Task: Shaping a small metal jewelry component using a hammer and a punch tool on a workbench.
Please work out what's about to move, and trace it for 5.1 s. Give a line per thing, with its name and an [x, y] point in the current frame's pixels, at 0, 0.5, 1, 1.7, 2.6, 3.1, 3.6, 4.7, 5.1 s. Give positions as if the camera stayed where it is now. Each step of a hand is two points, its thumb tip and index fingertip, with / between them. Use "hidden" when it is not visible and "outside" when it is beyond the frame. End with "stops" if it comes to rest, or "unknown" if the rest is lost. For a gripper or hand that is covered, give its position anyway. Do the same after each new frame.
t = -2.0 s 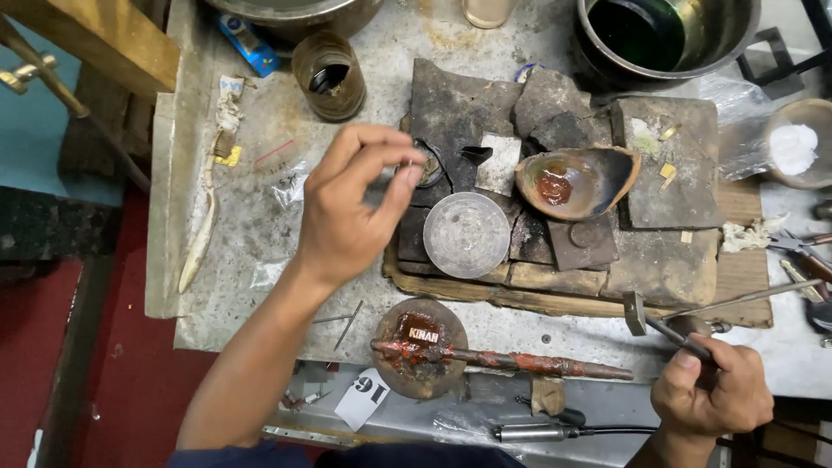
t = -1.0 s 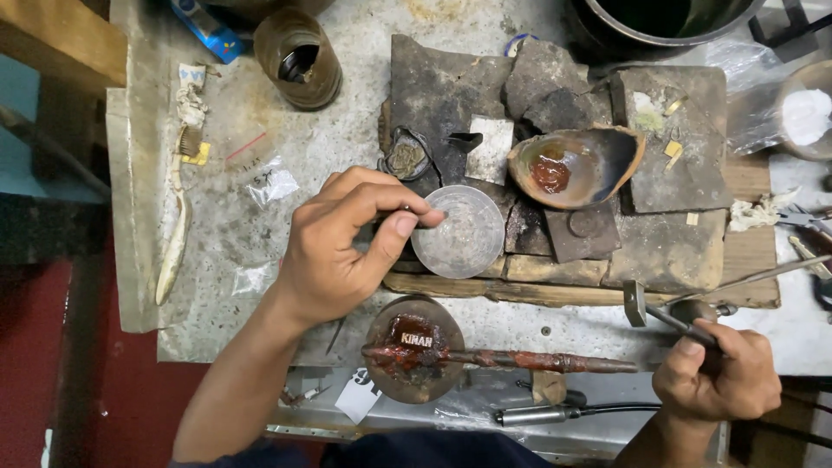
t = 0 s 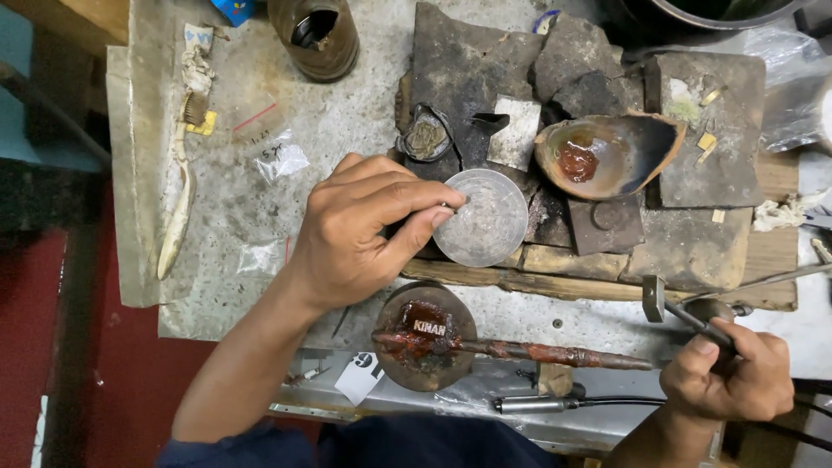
small steel hammer with black handle: [702, 328] [703, 328] [720, 324] [776, 390] [763, 397] [705, 401] [592, 379] [756, 309] [717, 304]
small thin metal punch: [445, 205] [447, 206] [412, 294] [416, 350] [419, 346] [423, 346] [424, 351] [380, 306] [408, 148]
left hand: [446, 207]/[456, 196] [447, 204]/[458, 196] [412, 295]/[422, 284] [410, 351]/[420, 339] [413, 345]/[420, 334] [416, 347]/[423, 333] [431, 380]/[426, 336] [379, 310]/[395, 302] [408, 155]/[412, 141]
right hand: [719, 338]/[719, 320] [720, 340]/[721, 324] [730, 335]/[729, 312] [770, 399]/[762, 369] [767, 413]/[758, 377] [721, 409]/[731, 377] [624, 404]/[636, 361] [747, 334]/[762, 316] [719, 330]/[733, 306]

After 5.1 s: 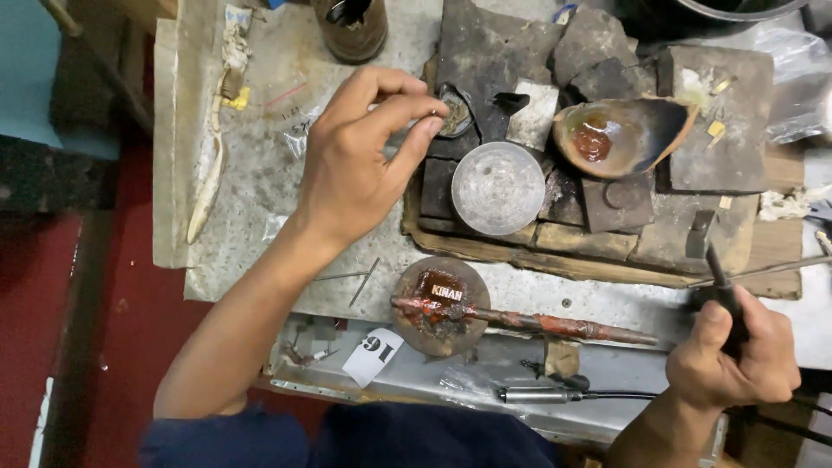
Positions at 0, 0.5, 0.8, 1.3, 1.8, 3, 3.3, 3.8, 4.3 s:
small steel hammer with black handle: [722, 283] [711, 286] [707, 285] [703, 284] [702, 283] [709, 277] [710, 278] [714, 284] [567, 343]
small thin metal punch: [434, 114] [455, 161] [480, 180] [482, 181] [481, 181] [445, 300] stops
left hand: [434, 121]/[439, 108] [457, 170]/[464, 158] [480, 186]/[490, 170] [478, 184]/[488, 169] [477, 181]/[489, 169] [430, 299]/[446, 289] [430, 297]/[446, 288] [433, 299]/[446, 289] [439, 301]/[442, 290]
right hand: [724, 307]/[738, 287] [720, 303]/[733, 287] [716, 303]/[731, 287] [712, 302]/[732, 285] [710, 303]/[730, 286] [711, 301]/[728, 282] [710, 298]/[729, 281] [713, 306]/[732, 286] [609, 377]/[606, 330]

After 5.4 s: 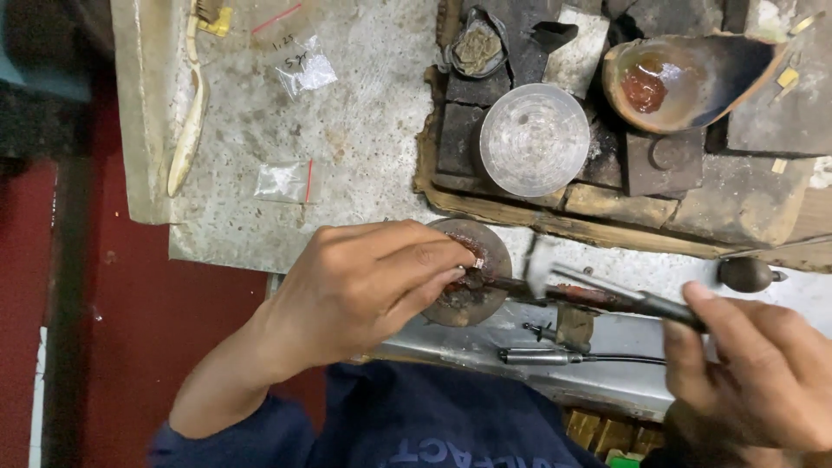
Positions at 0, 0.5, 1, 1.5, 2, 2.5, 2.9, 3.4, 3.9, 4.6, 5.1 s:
small steel hammer with black handle: [645, 302] [777, 256] [758, 253] [758, 253] [758, 252] [691, 317] [609, 319] [595, 317] [590, 316] [719, 287] [765, 257]
small thin metal punch: [462, 266] [452, 177] [465, 273] [464, 271] [463, 272] [463, 270] [463, 274] [462, 280] [465, 279] [436, 249] [417, 166]
left hand: [454, 273]/[467, 258] [457, 181]/[472, 173] [462, 277]/[467, 261] [455, 269]/[465, 260] [455, 271]/[466, 260] [454, 267]/[463, 262] [456, 270]/[465, 260] [462, 271]/[459, 267] [454, 265]/[459, 263] [439, 258]/[455, 244] [418, 175]/[433, 164]
right hand: [676, 316]/[694, 284] [770, 279]/[781, 262] [756, 283]/[772, 262] [755, 279]/[771, 262] [757, 279]/[771, 261] [719, 327]/[738, 304] [647, 346]/[663, 306] [634, 343]/[643, 302] [633, 345]/[638, 301] [744, 312]/[762, 287] [761, 278]/[767, 260]

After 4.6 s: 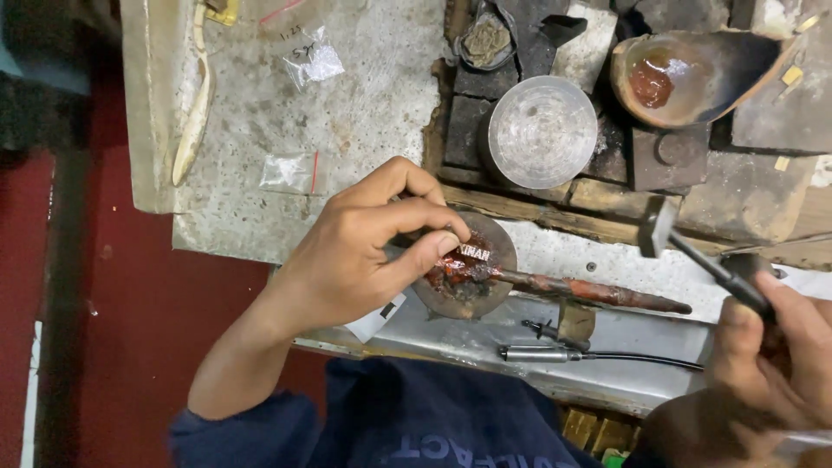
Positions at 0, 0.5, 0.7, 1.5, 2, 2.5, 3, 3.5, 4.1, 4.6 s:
small steel hammer with black handle: [725, 277] [772, 247] [760, 251] [741, 251] [738, 251] [739, 250] [739, 251] [745, 249] [781, 310] [781, 319]
small thin metal punch: [449, 230] [433, 145] [481, 40] [526, 115] [529, 115] [531, 117] [534, 117] [494, 192] [471, 259] [474, 254]
left hand: [452, 239]/[468, 226] [433, 154]/[448, 143] [484, 50]/[492, 33] [530, 121]/[541, 107] [527, 118]/[545, 106] [528, 119]/[543, 102] [530, 119]/[547, 104] [496, 199]/[505, 186] [466, 260]/[474, 251] [468, 252]/[476, 244]
right hand: [751, 301]/[769, 276] [767, 268]/[773, 251] [765, 274]/[776, 255] [758, 270]/[770, 254] [753, 271]/[767, 252] [753, 268]/[764, 252] [749, 271]/[763, 253] [753, 267]/[769, 249] [780, 324]/[796, 302] [778, 332]/[794, 309]

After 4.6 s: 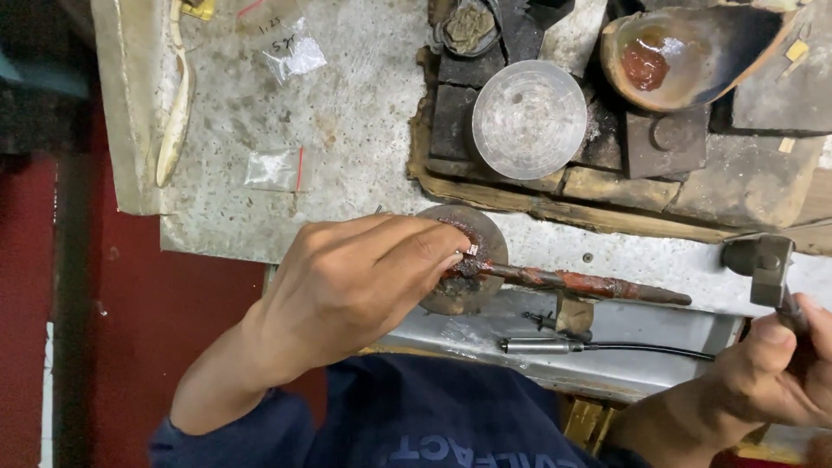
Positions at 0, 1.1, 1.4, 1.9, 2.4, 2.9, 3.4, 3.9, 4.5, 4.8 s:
small steel hammer with black handle: [788, 309] [677, 313] [609, 295] [599, 296] [598, 296] [592, 293] [603, 310] [597, 305] [594, 305] [653, 290]
right hand: [785, 323]/[802, 299] [699, 323]/[723, 297] [642, 314]/[660, 276] [640, 320]/[655, 277] [641, 318]/[652, 279] [636, 319]/[644, 277] [644, 342]/[652, 291] [641, 338]/[648, 288] [636, 318]/[644, 285] [687, 309]/[708, 274]

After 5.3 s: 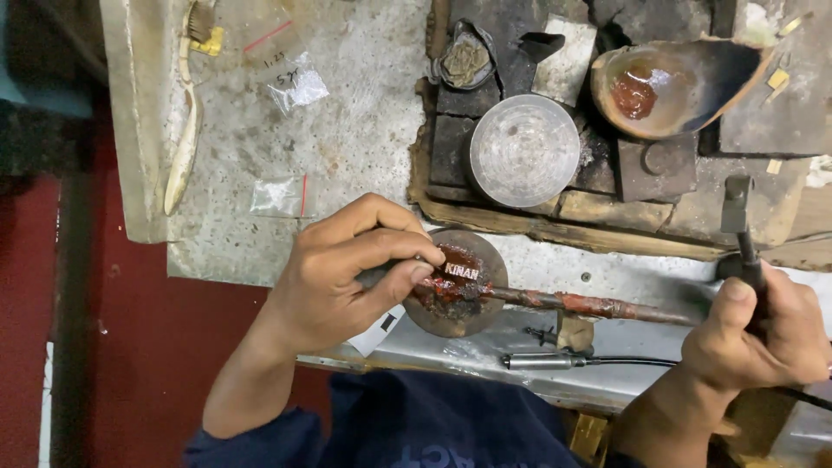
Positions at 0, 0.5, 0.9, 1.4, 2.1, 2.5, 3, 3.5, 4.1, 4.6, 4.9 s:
small steel hammer with black handle: [750, 264] [736, 264] [729, 270] [722, 266] [720, 269] [718, 270] [718, 268] [719, 269] [722, 269] [738, 261] [774, 318]
small thin metal punch: [420, 259] [440, 95] [467, 35] [500, 138] [522, 139] [523, 138] [521, 138] [521, 139] [521, 140] [470, 232] [449, 274]
left hand: [423, 266]/[439, 251] [446, 106]/[452, 87] [468, 43]/[467, 25] [504, 135]/[514, 131] [523, 138]/[526, 130] [520, 137]/[527, 130] [520, 135]/[526, 130] [519, 136]/[524, 132] [517, 136]/[526, 132] [472, 238]/[476, 219] [449, 278]/[457, 262]
right hand: [743, 278]/[747, 263] [743, 285]/[755, 266] [740, 282]/[751, 266] [736, 284]/[745, 267] [730, 282]/[741, 265] [730, 283]/[742, 267] [727, 282]/[744, 265] [728, 283]/[745, 266] [730, 282]/[746, 264] [744, 287]/[758, 263] [811, 339]/[777, 308]

